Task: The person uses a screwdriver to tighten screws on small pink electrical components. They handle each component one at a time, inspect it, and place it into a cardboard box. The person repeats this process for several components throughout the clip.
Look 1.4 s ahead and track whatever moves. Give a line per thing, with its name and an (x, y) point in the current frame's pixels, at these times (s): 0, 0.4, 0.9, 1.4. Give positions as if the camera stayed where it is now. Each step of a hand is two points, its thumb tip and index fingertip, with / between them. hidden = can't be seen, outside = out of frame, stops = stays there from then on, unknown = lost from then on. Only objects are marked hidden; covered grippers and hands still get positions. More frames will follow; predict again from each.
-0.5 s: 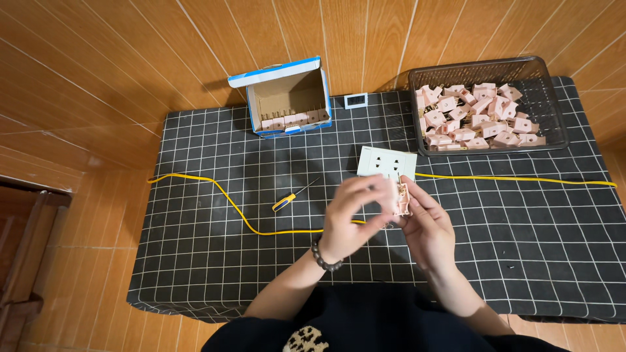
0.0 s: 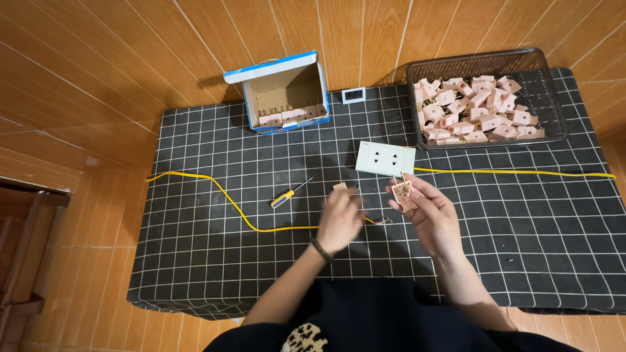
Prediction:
pink plug body with metal prongs: (403, 194) (399, 197) (383, 197) hidden
yellow cable with stripped wire ends: (242, 214) (237, 219) (232, 207) (229, 210)
left hand: (364, 210)/(364, 199) (372, 226)/(373, 224) (352, 178)/(354, 176) (351, 180)/(354, 175)
right hand: (413, 195)/(403, 175) (402, 186)/(396, 183) (377, 200)/(376, 195) (370, 208)/(372, 206)

